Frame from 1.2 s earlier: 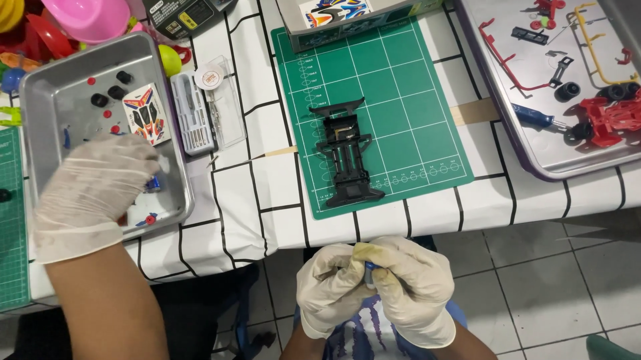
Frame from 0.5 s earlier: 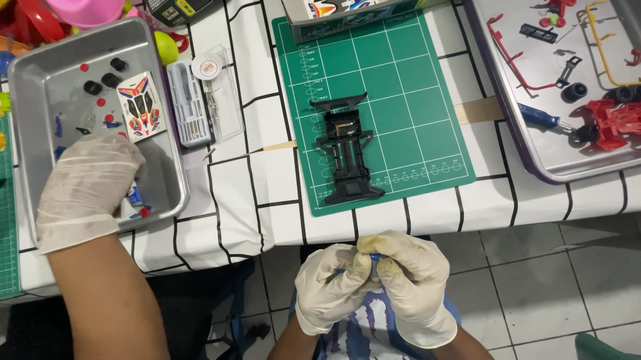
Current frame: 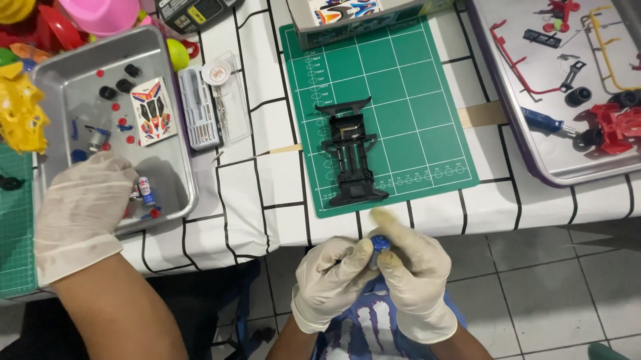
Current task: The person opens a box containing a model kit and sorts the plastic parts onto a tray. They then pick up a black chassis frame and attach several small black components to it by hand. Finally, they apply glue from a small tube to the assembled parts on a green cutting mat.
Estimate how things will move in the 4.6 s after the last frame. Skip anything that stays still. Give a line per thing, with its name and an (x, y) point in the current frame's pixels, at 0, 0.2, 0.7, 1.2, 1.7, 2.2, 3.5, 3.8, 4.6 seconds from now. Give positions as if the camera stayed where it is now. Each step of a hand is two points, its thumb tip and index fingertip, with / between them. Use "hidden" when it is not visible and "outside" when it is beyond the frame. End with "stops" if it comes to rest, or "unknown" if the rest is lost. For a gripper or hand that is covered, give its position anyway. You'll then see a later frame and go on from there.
small silver motor with blue end cap: (379, 250) (383, 241) (391, 246) (383, 214) (354, 131) (345, 126) (352, 129) (353, 129) (357, 131)
left hand: (374, 249)/(359, 269) (392, 268)/(365, 235) (377, 249)/(372, 243) (375, 225)/(372, 216) (361, 195)/(314, 138) (376, 207)/(320, 134) (378, 204)/(328, 137) stops
right hand: (379, 256)/(383, 221) (387, 244)/(416, 191) (394, 273)/(404, 219) (391, 216)/(382, 196) (361, 135)/(361, 125) (355, 132)/(348, 127) (355, 135)/(361, 135) (357, 136)/(355, 131) (385, 103)/(368, 99)

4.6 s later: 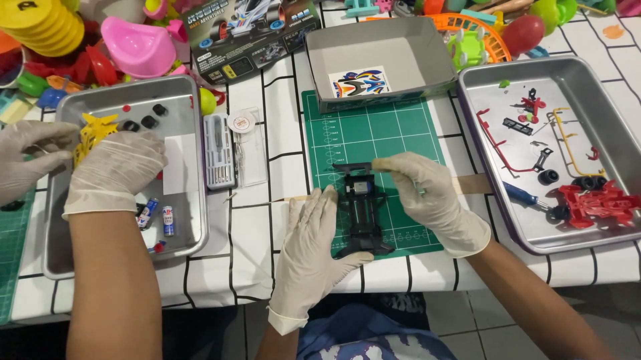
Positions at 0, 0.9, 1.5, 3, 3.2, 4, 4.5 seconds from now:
tiny metal contact clip: (539, 144) (539, 144) (539, 144) (380, 244) (381, 239) (383, 244) (374, 243)
left hand: (377, 256)/(332, 191) (377, 262)/(334, 194) (353, 299)/(347, 261) (368, 259)/(365, 266) (369, 245)/(369, 248) (365, 230)/(366, 222) (361, 230)/(359, 222)
right hand: (392, 170)/(377, 165) (375, 202)/(360, 187) (594, 150)/(566, 143) (386, 260)/(393, 250) (384, 247)/(387, 239) (382, 232)/(385, 220) (374, 229)/(374, 224)

